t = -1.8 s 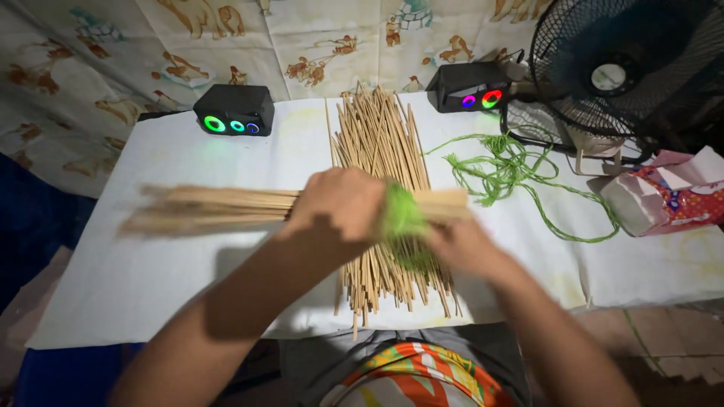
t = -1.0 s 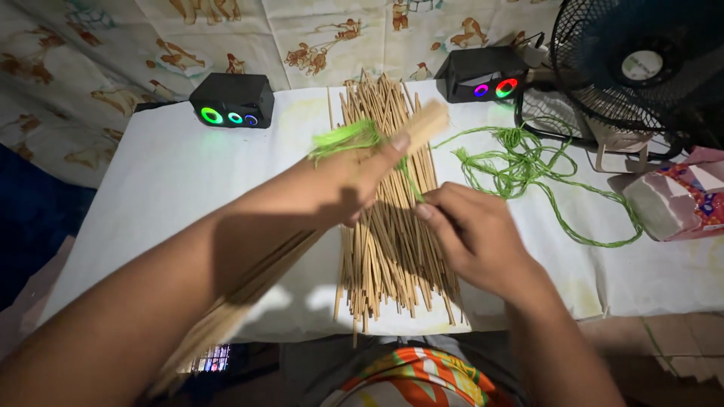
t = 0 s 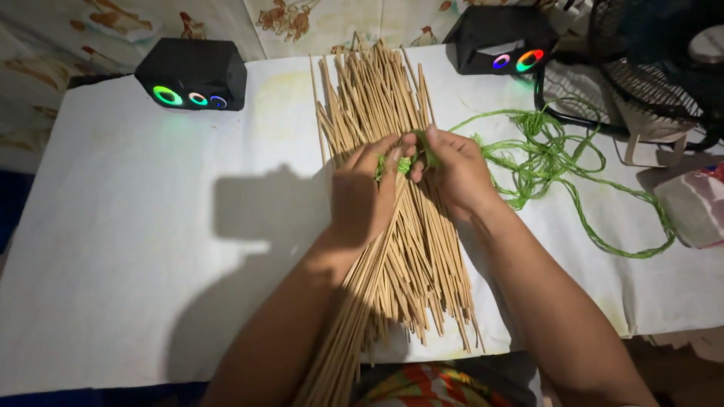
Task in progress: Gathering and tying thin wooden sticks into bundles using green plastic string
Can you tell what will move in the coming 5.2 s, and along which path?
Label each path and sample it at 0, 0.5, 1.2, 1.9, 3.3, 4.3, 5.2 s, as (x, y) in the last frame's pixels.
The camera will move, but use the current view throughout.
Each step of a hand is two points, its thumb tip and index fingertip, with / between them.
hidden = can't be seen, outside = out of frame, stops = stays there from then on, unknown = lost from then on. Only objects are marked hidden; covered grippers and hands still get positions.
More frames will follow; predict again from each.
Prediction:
bundle of thin wooden sticks: (364, 277) (365, 299) (365, 283) (366, 304) (361, 288) (373, 272) (102, 119)
green plastic string: (404, 164) (370, 146) (418, 158) (416, 154) (405, 166) (414, 130) (269, 215)
left hand: (393, 152)/(397, 137) (398, 160)/(408, 143) (410, 163)/(412, 160) (406, 169)/(410, 159) (385, 157)/(392, 152) (377, 143)/(381, 119) (200, 153)/(155, 142)
right hand: (428, 128)/(405, 140) (390, 175)/(387, 163) (401, 165)/(400, 177) (412, 141)/(411, 154) (404, 161)/(400, 156) (448, 148)/(448, 137) (468, 225)/(497, 165)

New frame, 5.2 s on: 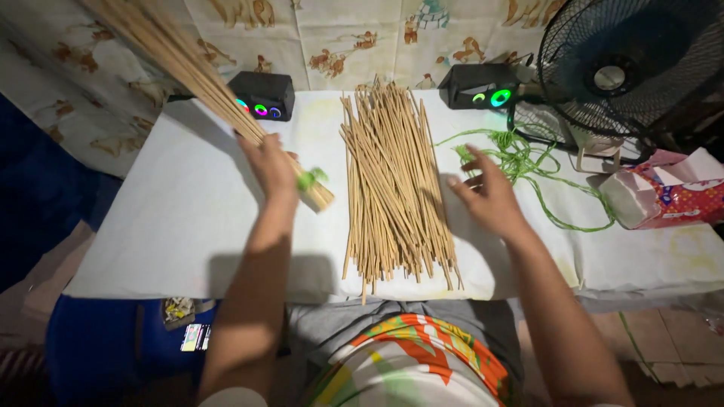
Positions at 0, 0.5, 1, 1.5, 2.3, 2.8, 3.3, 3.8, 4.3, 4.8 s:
bundle of thin wooden sticks: (221, 102) (242, 143) stops
green plastic string: (309, 179) (296, 177) (278, 184) stops
bundle of thin wooden sticks: hidden hidden hidden hidden hidden (374, 178) (361, 168) (368, 173) (352, 79) (350, 99)
left hand: (272, 130)/(241, 125) (277, 162)/(253, 144) (382, 168)/(361, 164) (391, 168)/(367, 134) (388, 181)/(365, 147) (383, 178)/(362, 143) (377, 169)/(358, 159) (385, 143)/(380, 152) (385, 40)/(371, 37) (371, 135)/(362, 135)
right hand: (447, 183)/(467, 146) (446, 191)/(455, 166) (417, 168)/(426, 153) (396, 180)/(401, 157) (398, 179)/(396, 166) (399, 176)/(397, 164) stops

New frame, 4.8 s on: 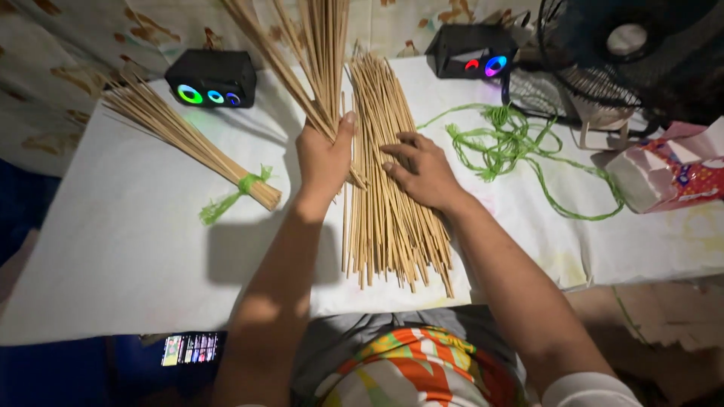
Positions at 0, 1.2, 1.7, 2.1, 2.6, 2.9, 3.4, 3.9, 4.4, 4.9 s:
bundle of thin wooden sticks: (319, 79) (290, 83) (293, 79) (304, 85) (320, 91) (355, 97) (363, 106) (354, 112) (360, 108) (355, 98)
left hand: (348, 123)/(338, 122) (320, 115)/(315, 112) (314, 105)/(305, 104) (327, 121)/(325, 118) (348, 124)/(347, 123) (382, 138)/(385, 136) (383, 157)/(383, 139) (387, 167)/(375, 135) (391, 150)/(392, 138) (392, 139)/(394, 128)
right hand: (386, 165)/(383, 148) (408, 166)/(416, 142) (426, 159)/(415, 130) (425, 154)/(424, 128) (458, 150)/(465, 111) (429, 113)/(452, 72) (391, 116)/(407, 88) (416, 107)/(433, 87) (397, 105)/(412, 76) (377, 111)/(384, 66)

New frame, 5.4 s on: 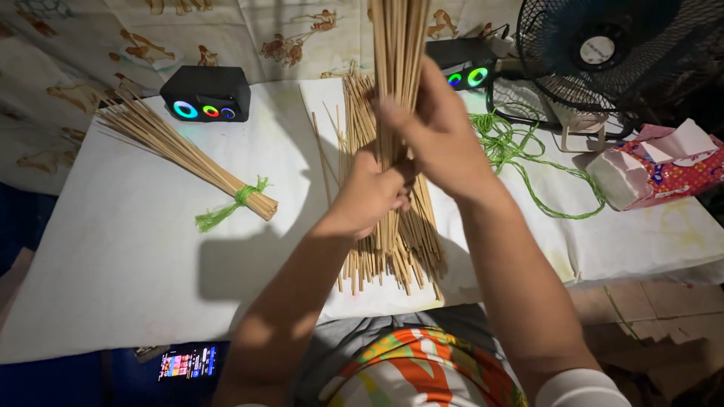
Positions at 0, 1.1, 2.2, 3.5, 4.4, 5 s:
bundle of thin wooden sticks: (394, 107) (332, 101) (264, 79) (294, 99) (162, 100) (240, 98)
green plastic string: (498, 145) (498, 145) (480, 150) (426, 130) (428, 138) (334, 196)
tangled green plastic string: (489, 125) (489, 125) (489, 125) (409, 192) (399, 186) (399, 186)
left hand: (414, 171)/(422, 175) (379, 134)/(392, 125) (294, 130)/(295, 117) (326, 136)/(325, 152) (255, 123)/(248, 116) (311, 132)/(308, 117)
right hand: (376, 102)/(377, 65) (389, 167)/(389, 157) (475, 186)/(477, 171) (524, 130)/(522, 125) (660, 156)/(664, 172) (351, 177)/(361, 118)

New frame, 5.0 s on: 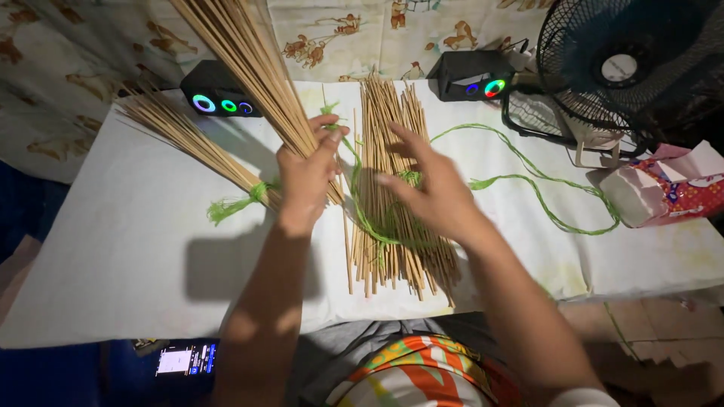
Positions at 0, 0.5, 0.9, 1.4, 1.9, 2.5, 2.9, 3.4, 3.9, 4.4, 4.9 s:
bundle of thin wooden sticks: (269, 96) (276, 107) (310, 89) (342, 108) (340, 120) (290, 120) (332, 115) (341, 105) (261, 180) (319, 220) (299, 212)
green plastic string: (360, 198) (452, 208) (472, 226) (462, 294) (448, 293) (463, 226) (471, 311) (475, 286) (478, 278) (482, 267) (443, 220)
left hand: (337, 134)/(333, 119) (314, 128)/(315, 124) (363, 130)/(368, 157) (431, 172)/(451, 174) (411, 174)/(416, 137) (354, 141)/(376, 151) (412, 157)/(433, 182) (400, 151)/(306, 130) (392, 250)/(390, 231) (444, 230)/(427, 216) (414, 237)/(400, 232)
right hand: (375, 180)/(388, 123) (482, 143)/(490, 114) (505, 174)/(496, 171) (400, 236)/(396, 216) (399, 239)/(402, 245) (518, 183)/(518, 172) (392, 257)/(408, 277) (407, 218)/(431, 230) (410, 245)/(422, 233) (556, 178)/(435, 153) (479, 164)/(470, 148)

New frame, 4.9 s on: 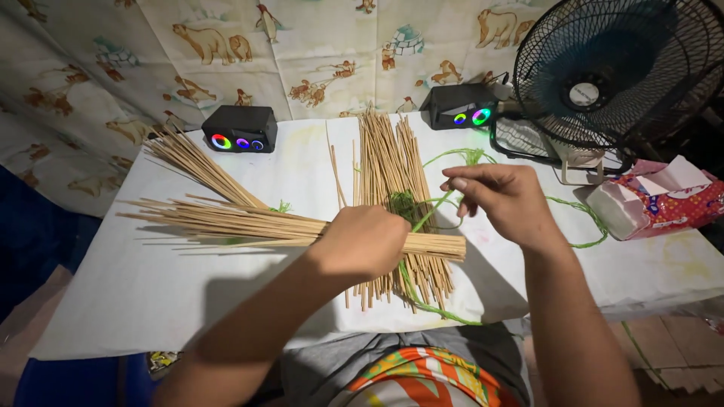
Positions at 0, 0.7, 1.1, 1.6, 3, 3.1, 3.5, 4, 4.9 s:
bundle of thin wooden sticks: (296, 231) (281, 230) (277, 238) (276, 243) (282, 247) (281, 246) (285, 237) (298, 239) (281, 200)
green plastic string: (416, 232) (419, 221) (388, 207) (389, 207) (399, 232) (398, 233) (396, 233) (403, 241) (384, 179)
left hand: (398, 250)/(387, 247) (391, 228)/(397, 236) (415, 226)/(402, 204) (406, 219)/(392, 220) (392, 215)/(380, 225) (391, 214)/(377, 228) (400, 217)/(387, 218) (402, 239)/(406, 228) (376, 193)/(371, 190)
right hand: (455, 185)/(447, 171) (466, 257)/(448, 266) (447, 229)/(454, 201) (422, 214)/(422, 212) (417, 213)/(422, 213) (420, 211)/(425, 210) (453, 200)/(458, 200) (494, 172)/(425, 150) (425, 241)/(419, 234)

